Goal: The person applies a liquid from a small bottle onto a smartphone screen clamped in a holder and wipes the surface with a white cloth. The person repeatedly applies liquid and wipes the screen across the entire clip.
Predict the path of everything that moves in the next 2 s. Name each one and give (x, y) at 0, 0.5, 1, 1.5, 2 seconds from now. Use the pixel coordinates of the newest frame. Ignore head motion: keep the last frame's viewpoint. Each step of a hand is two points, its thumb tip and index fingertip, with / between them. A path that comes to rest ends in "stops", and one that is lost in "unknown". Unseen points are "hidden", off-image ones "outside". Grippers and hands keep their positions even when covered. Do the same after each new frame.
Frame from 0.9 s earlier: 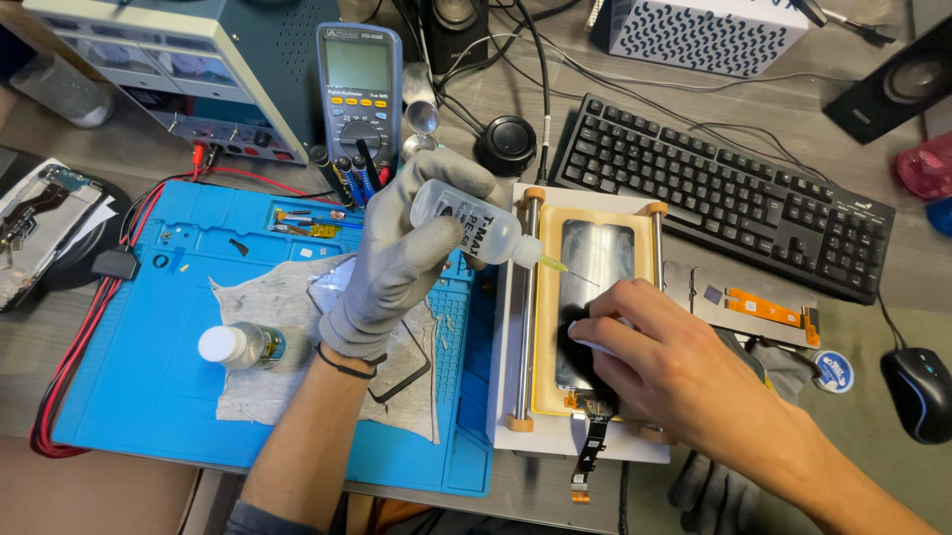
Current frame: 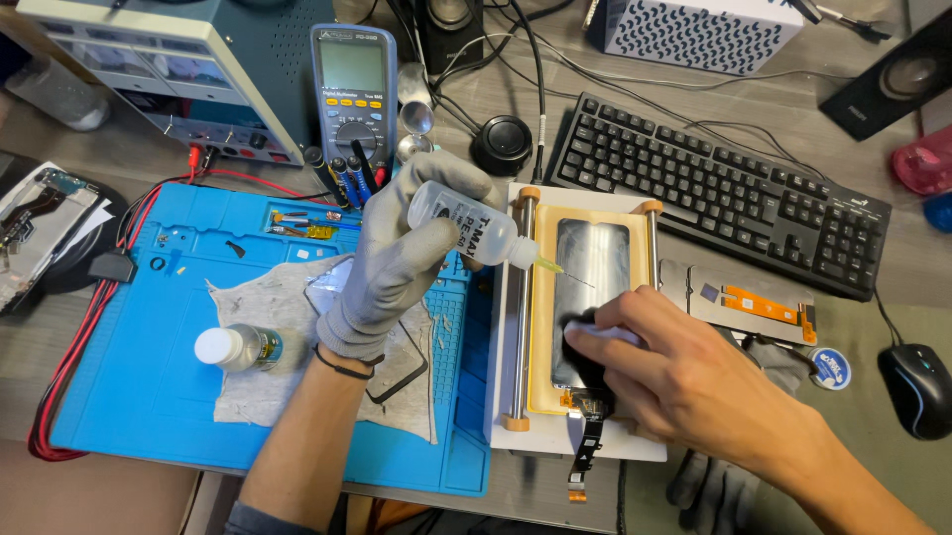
small clear squeeze bottle with needle tip: (470, 227) (472, 232) (476, 231) (478, 233) (503, 263)
small white wiping cloth: (610, 336) (594, 346) (590, 332) (827, 410) (820, 399)
left hand: (460, 225)/(478, 187) (458, 228)/(483, 189) (462, 231)/(484, 192) (469, 234)/(489, 195) (527, 266)/(473, 247)
right hand: (606, 358)/(575, 333) (605, 374)/(569, 353) (614, 367)/(574, 348) (827, 390)/(802, 422) (840, 473)/(852, 483)

